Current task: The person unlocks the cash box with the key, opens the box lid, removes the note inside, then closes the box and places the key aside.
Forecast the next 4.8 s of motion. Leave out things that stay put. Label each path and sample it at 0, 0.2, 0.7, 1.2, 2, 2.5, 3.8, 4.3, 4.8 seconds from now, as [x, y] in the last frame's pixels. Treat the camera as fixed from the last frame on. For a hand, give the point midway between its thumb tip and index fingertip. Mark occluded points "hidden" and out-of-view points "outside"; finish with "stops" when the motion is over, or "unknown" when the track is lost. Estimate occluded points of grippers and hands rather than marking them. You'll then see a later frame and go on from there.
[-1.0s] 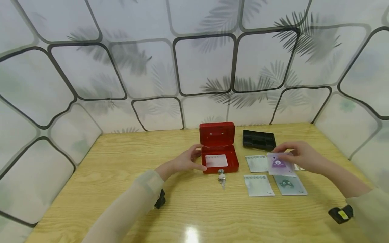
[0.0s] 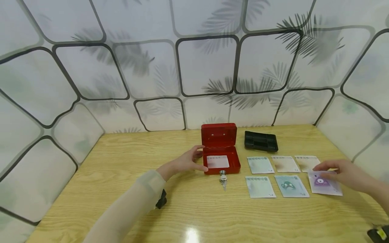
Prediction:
right hand: [315, 173] [314, 177] [313, 177] [294, 165] [233, 153] [219, 155] [215, 158] stops

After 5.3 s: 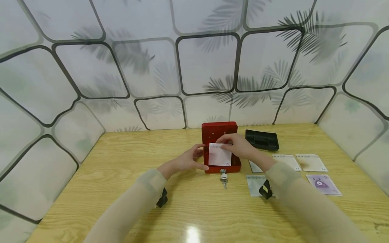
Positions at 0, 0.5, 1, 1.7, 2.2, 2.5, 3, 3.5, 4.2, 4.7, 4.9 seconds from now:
pink play banknote: [220, 155] [235, 152] [261, 166] [281, 196] [283, 208] [283, 211] stops
right hand: [218, 145] [235, 141] [259, 154] [275, 180] [274, 194] [274, 198] [274, 200] [274, 194] [267, 151] [261, 139] [260, 139]

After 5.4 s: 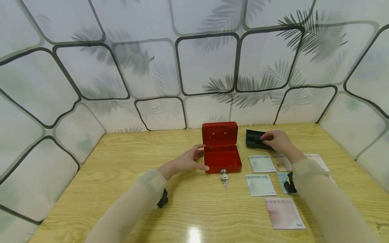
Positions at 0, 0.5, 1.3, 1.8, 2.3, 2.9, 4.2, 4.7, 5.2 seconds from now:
black coin tray: [259, 140] [259, 140] [260, 141] [253, 148] [231, 154] [218, 156] [219, 157] [222, 156] [222, 156]
right hand: [261, 141] [261, 141] [264, 143] [258, 150] [235, 156] [223, 157] [222, 159] [236, 139] [237, 121]

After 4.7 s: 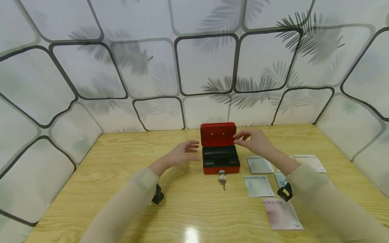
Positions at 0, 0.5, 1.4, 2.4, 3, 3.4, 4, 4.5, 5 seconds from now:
left hand: [200, 149] [200, 126] [204, 132] [208, 166] [209, 166] [209, 166] [210, 154] [210, 151] [210, 151]
right hand: [234, 140] [235, 122] [233, 131] [235, 165] [233, 164] [233, 166] [233, 166] [231, 157] [231, 150]

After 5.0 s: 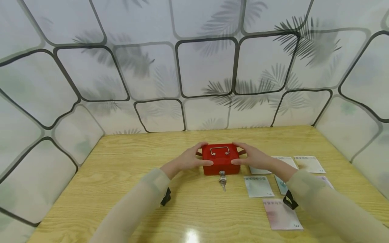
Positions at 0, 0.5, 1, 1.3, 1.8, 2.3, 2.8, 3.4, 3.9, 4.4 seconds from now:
right hand: [231, 151] [231, 152] [231, 151] [232, 151] [227, 165] [224, 179] stops

